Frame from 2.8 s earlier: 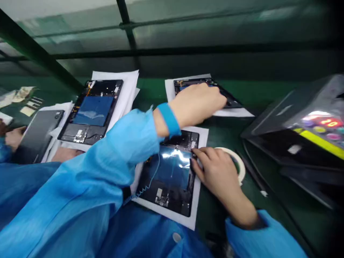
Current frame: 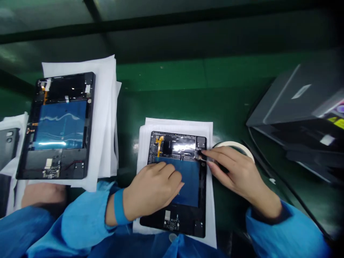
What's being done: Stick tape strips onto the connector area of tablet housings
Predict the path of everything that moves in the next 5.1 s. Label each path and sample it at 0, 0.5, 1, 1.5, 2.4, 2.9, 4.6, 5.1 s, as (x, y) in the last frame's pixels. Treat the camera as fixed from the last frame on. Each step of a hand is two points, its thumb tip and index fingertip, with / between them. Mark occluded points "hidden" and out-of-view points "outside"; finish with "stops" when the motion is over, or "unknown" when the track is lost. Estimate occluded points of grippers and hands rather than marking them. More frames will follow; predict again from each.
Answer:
small white tape strip: (204, 160) (205, 163) (205, 166) (202, 169) (203, 150) (202, 150) (199, 150) (199, 150)
left hand: (182, 182)/(175, 182) (204, 164)/(196, 158) (199, 155)/(195, 155) (196, 157)/(193, 159) (196, 163)/(193, 156) (195, 163)/(194, 155) (192, 163)/(192, 158) (191, 159)/(192, 158)
right hand: (209, 161)/(201, 154) (210, 166)/(200, 155) (211, 167)/(202, 156) (207, 169)/(201, 157) (206, 152)/(207, 146) (206, 153)/(205, 149) (225, 176)/(228, 158) outside

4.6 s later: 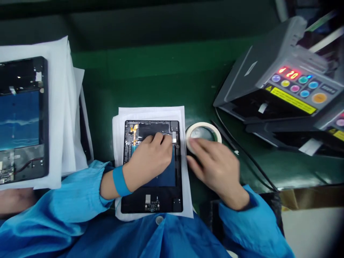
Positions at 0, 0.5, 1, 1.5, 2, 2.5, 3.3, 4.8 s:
small white tape strip: (311, 147) (321, 146) (214, 164) (123, 129) (127, 129) (128, 130) (130, 131) (134, 128)
left hand: (165, 148)/(166, 144) (163, 144)/(165, 144) (143, 156)/(140, 141) (134, 154)/(130, 135) (133, 153)/(130, 134) (133, 153)/(130, 135) (133, 153)/(130, 135) (133, 153)/(130, 132)
right hand: (194, 156)/(193, 138) (308, 155)/(327, 145) (208, 168)/(208, 163) (133, 130)/(132, 126) (135, 133)/(133, 128) (134, 132)/(132, 129) (134, 134)/(131, 131) (138, 141)/(132, 135)

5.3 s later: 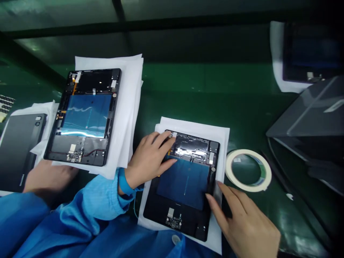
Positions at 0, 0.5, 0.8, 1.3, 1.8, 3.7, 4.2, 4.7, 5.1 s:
black tablet housing on white sheet: (183, 183) (184, 181) (190, 176) (186, 181) (187, 184) hidden hidden hidden hidden
black tablet housing on white sheet: (313, 52) (313, 52) (313, 52) (313, 52) (313, 52) (197, 196) (194, 175) (195, 175) (187, 179)
left hand: (174, 159)/(174, 139) (167, 184)/(168, 159) (191, 165)/(193, 144) (160, 159)/(162, 150) (168, 171)/(171, 155) outside outside outside/(106, 241) (148, 204)/(157, 190)
right hand: (212, 196)/(221, 184) (212, 209)/(219, 193) (218, 206)/(222, 192) (219, 208)/(217, 195) (220, 209)/(217, 196) (220, 220)/(214, 209) (220, 221)/(222, 206) (220, 222)/(220, 205) (238, 210)/(237, 193)

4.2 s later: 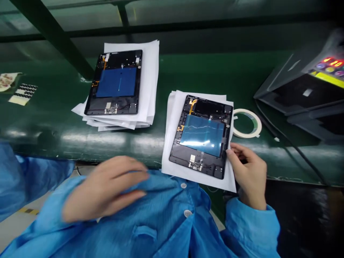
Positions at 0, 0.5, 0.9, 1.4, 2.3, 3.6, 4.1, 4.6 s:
small white tape strip: (307, 92) (307, 92) (307, 92) (308, 89) (229, 122) (229, 122) (224, 122) (222, 125)
left hand: (141, 194)/(148, 182) (138, 177)/(140, 165) (170, 142)/(176, 133) (181, 132)/(185, 132) (234, 102)/(230, 103) (232, 107)/(227, 113) (230, 105)/(226, 111) (229, 106)/(223, 113)
right hand: (227, 151)/(228, 146) (228, 151)/(227, 146) (240, 135)/(238, 129) (301, 91)/(310, 84) (235, 115)/(230, 102) (237, 114)/(235, 105) (235, 114)/(233, 107) (231, 119)/(231, 110)

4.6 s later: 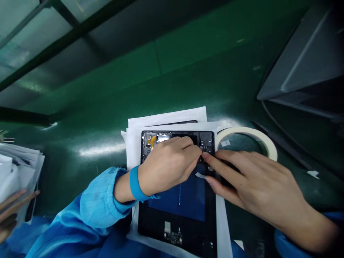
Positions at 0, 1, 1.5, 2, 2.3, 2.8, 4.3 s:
small white tape strip: (200, 176) (201, 152) (200, 151) (200, 152) (200, 151) (200, 147) (205, 164)
right hand: (208, 174)/(205, 157) (214, 156)/(213, 148) (213, 155)/(213, 149) (213, 157)/(210, 150) (212, 156)/(212, 149) (207, 153)/(209, 148) (218, 171)/(211, 157)

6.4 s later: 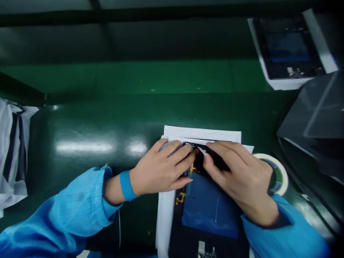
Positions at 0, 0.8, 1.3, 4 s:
black tablet housing on white sheet: (211, 206) (211, 206) (211, 206) (66, 178)
left hand: (190, 179)/(193, 156) (189, 175)/(192, 156) (189, 174)/(191, 157) (61, 208)/(49, 179)

